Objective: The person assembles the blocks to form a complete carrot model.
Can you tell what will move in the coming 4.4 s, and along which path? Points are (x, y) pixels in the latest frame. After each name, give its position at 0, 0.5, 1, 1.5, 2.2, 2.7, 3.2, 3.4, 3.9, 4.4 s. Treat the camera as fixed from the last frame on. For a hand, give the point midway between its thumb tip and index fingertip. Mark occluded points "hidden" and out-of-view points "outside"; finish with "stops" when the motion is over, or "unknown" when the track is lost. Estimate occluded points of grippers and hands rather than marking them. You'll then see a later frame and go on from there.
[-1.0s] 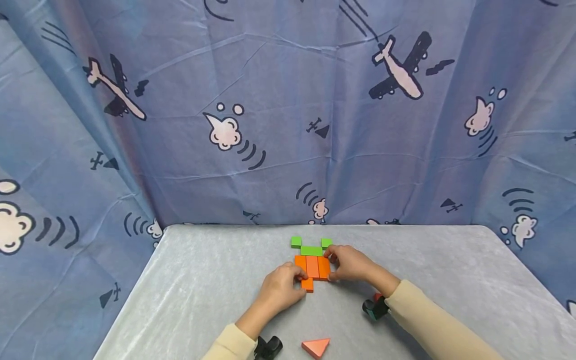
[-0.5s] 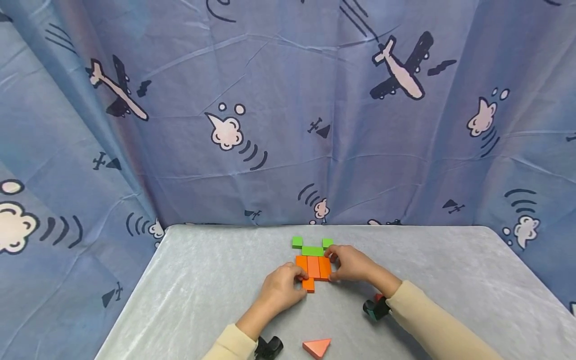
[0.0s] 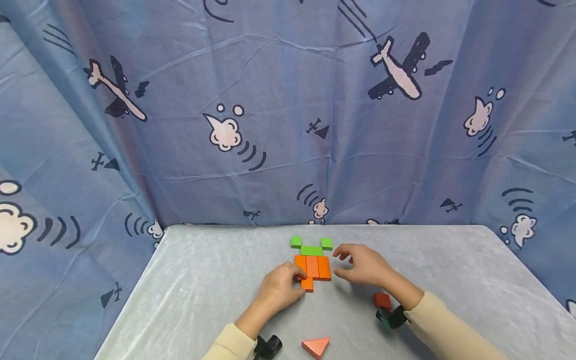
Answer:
small orange square block: (383, 301) (383, 301) (383, 301) (383, 300) (379, 298) (350, 288) (323, 284) stops
right hand: (344, 264) (373, 285) (390, 305) (394, 303) (389, 300) (359, 288) (334, 283) (332, 284) stops

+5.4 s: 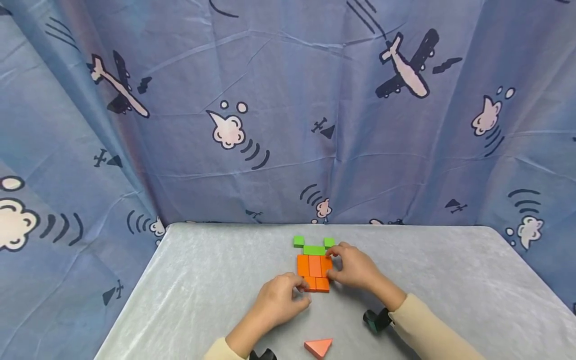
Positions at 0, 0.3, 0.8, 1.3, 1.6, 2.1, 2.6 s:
orange triangular block: (319, 347) (319, 347) (319, 347) (319, 346) (319, 347) (318, 322) (318, 300)
left hand: (319, 295) (324, 319) (334, 347) (333, 349) (333, 350) (330, 325) (330, 303)

